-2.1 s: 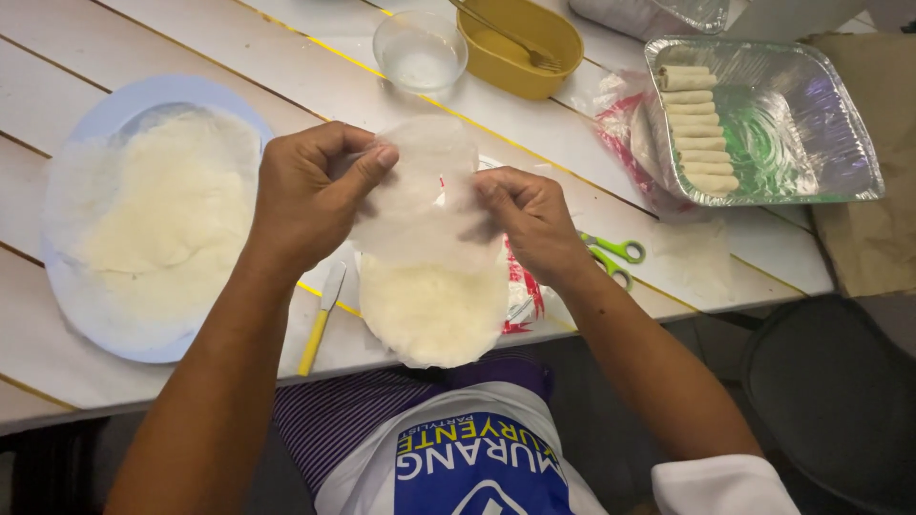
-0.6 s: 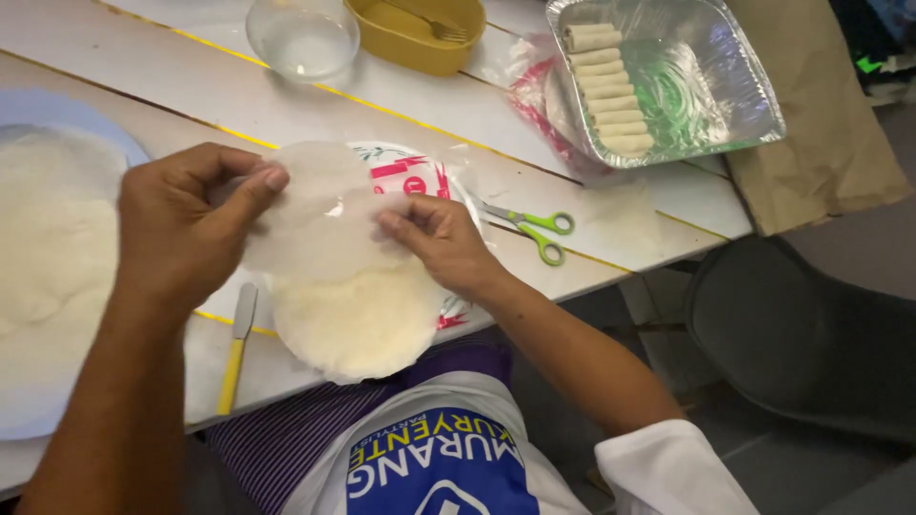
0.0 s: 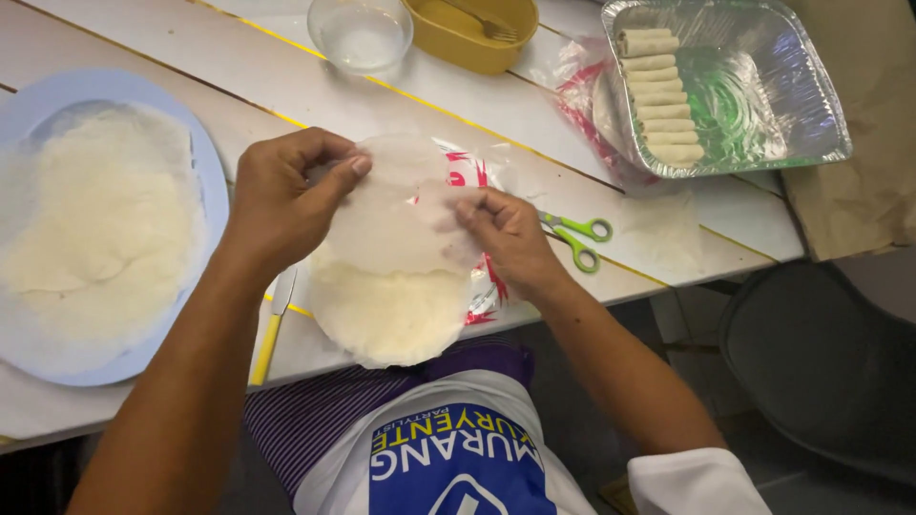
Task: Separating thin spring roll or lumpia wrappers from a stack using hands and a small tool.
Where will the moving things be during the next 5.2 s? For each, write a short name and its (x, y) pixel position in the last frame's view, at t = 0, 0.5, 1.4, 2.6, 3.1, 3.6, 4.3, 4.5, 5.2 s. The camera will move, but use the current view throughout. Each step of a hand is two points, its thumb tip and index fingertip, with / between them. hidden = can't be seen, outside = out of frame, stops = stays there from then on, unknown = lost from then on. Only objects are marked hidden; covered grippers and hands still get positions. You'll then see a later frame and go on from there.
thin torn lumpia wrapper: (401, 205) (456, 205) (608, 241) (669, 235) stops
thin round lumpia wrapper: hidden hidden (393, 279) (393, 279) (382, 274) (372, 276) (377, 274) (378, 271) (381, 267)
left hand: (362, 161)/(364, 160) (416, 174)/(415, 169) (491, 261)/(496, 236) (360, 364)/(325, 315) (352, 358)/(332, 318) (357, 352)/(352, 325) (375, 316)/(377, 298) (368, 339)/(346, 288) (355, 350)/(334, 312)
right hand: (455, 208)/(446, 210) (508, 192)/(502, 198) (612, 221)/(618, 210) (437, 349)/(446, 316) (374, 354)/(367, 339) (377, 334)/(373, 334) (379, 306)/(375, 310) (381, 315)/(379, 324) (379, 340)/(375, 333)

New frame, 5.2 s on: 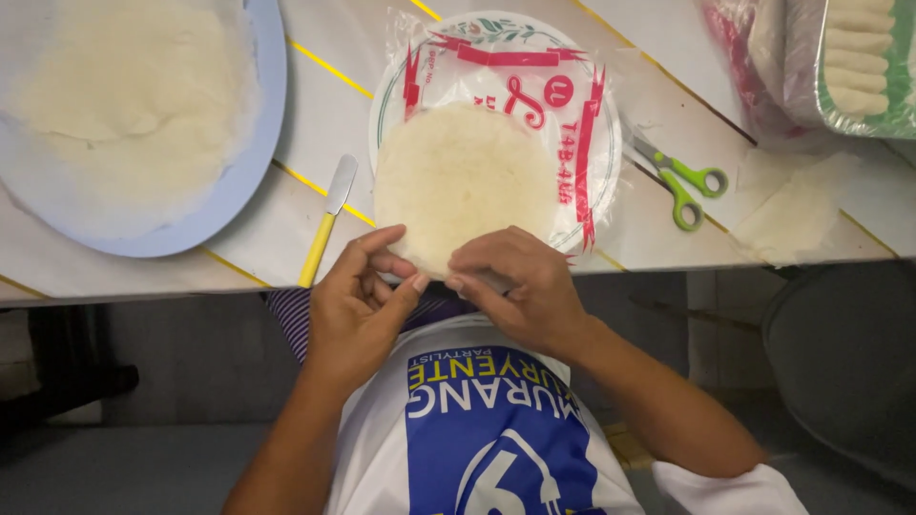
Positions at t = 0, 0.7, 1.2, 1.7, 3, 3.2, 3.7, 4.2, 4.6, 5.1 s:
left hand: (419, 279)/(400, 231) (425, 263)/(432, 253) (422, 256)/(424, 245) (430, 270)/(433, 261) (426, 261)/(431, 248) (418, 263)/(419, 234) (405, 268)/(403, 256) (433, 249)/(431, 212) (439, 248)/(436, 209) (429, 253)/(407, 208)
right hand: (454, 276)/(450, 267) (469, 285)/(467, 259) (477, 285)/(476, 263) (478, 289)/(480, 264) (445, 274)/(437, 266) (438, 265)/(432, 261) (461, 261)/(462, 256) (464, 261)/(465, 243) (460, 247)/(464, 224) (473, 237)/(471, 225)

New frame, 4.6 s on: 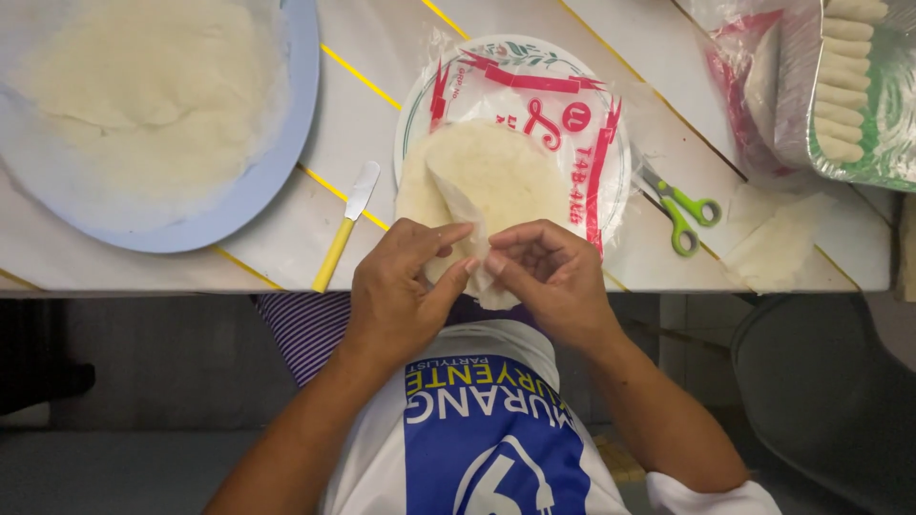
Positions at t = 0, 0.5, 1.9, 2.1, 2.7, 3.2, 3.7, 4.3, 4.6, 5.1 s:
left hand: (468, 261)/(469, 223) (460, 266)/(440, 220) (450, 270)/(418, 224) (450, 276)/(424, 226) (440, 280)/(415, 229) (443, 268)/(420, 221) (437, 264)/(422, 216) (443, 267)/(426, 220) (447, 266)/(422, 217) (442, 253)/(436, 207)
right hand: (488, 262)/(492, 239) (500, 253)/(497, 240) (473, 273)/(473, 242) (467, 266)/(464, 239) (473, 265)/(471, 236) (475, 268)/(476, 241) stops

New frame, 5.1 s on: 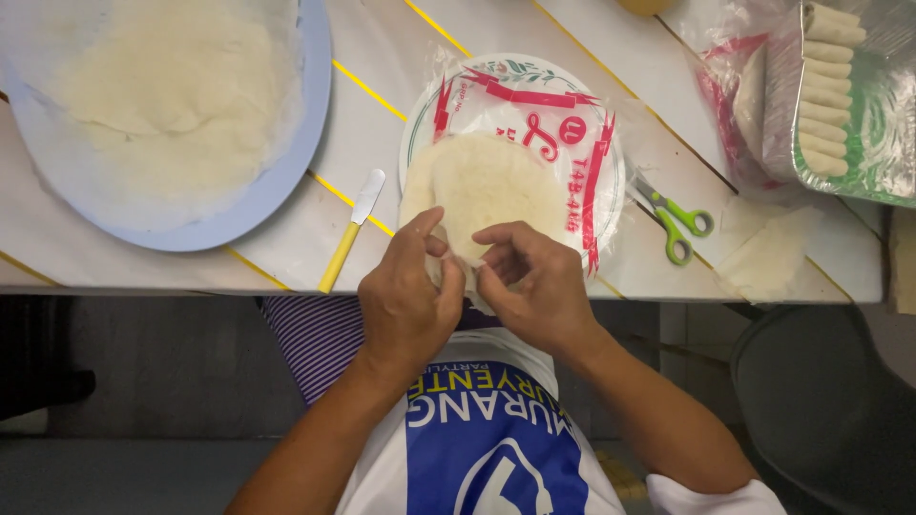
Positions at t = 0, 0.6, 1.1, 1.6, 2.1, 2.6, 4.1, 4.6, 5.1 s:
right hand: (479, 269)/(477, 242) (471, 250)/(472, 234) (477, 243)/(470, 236) (468, 250)/(464, 258) (475, 239)/(471, 247) (458, 255)/(463, 235) (494, 250)/(491, 248) (478, 257)/(471, 238) (492, 256)/(485, 262)

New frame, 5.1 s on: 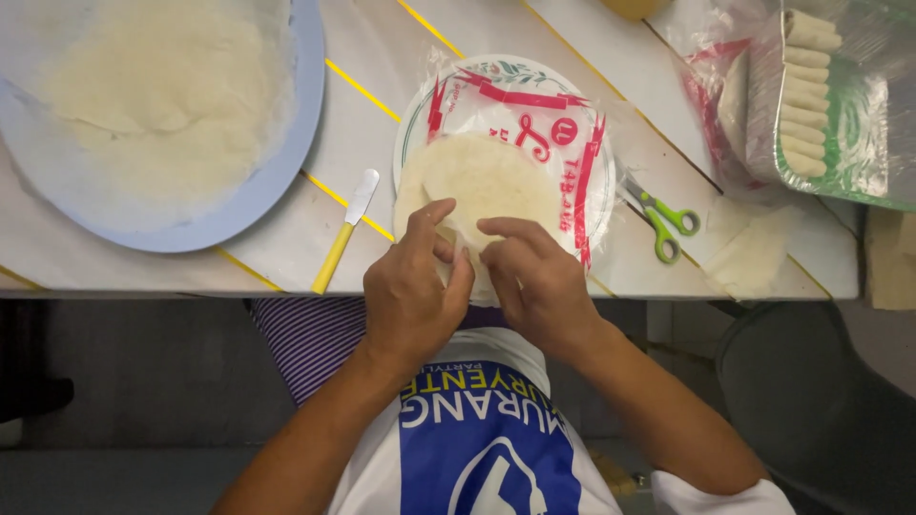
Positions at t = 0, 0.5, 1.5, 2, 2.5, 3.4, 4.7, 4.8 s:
thin round lumpia wrapper: (487, 206) (503, 211) (503, 221) stops
left hand: (457, 252)/(450, 199) (462, 259)/(451, 206) (470, 253)/(449, 199) (458, 266)/(448, 206) (466, 263)/(449, 201) stops
right hand: (488, 253)/(481, 260) (503, 252)/(488, 251) (503, 277)/(487, 268) (484, 261)/(486, 245) (490, 269)/(487, 261) (492, 275)/(484, 262) (504, 259)/(496, 249) (501, 262)/(495, 251)

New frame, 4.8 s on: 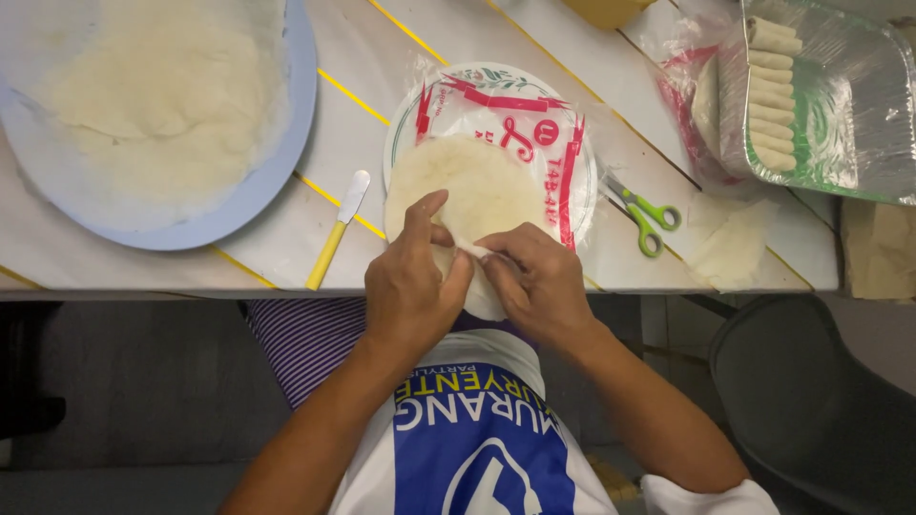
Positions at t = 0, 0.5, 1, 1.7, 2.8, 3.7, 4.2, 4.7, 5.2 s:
thin round lumpia wrapper: (488, 215) (499, 223) (491, 222) (499, 228) (494, 226) (494, 224) (499, 229) (499, 230) (499, 245)
left hand: (455, 257)/(442, 195) (449, 259)/(447, 201) (451, 262)/(446, 200) (456, 257)/(445, 194) (460, 251)/(447, 176) (452, 257)/(451, 190) (448, 251)/(448, 182) (461, 250)/(460, 185) (450, 250)/(453, 189)
right hand: (487, 253)/(481, 243) (505, 255)/(494, 241) (491, 263)/(480, 244) (504, 256)/(492, 241) (494, 247)/(482, 236) (481, 243)/(470, 232) (492, 245)/(478, 235) (494, 255)/(483, 244) (513, 247)/(504, 235)

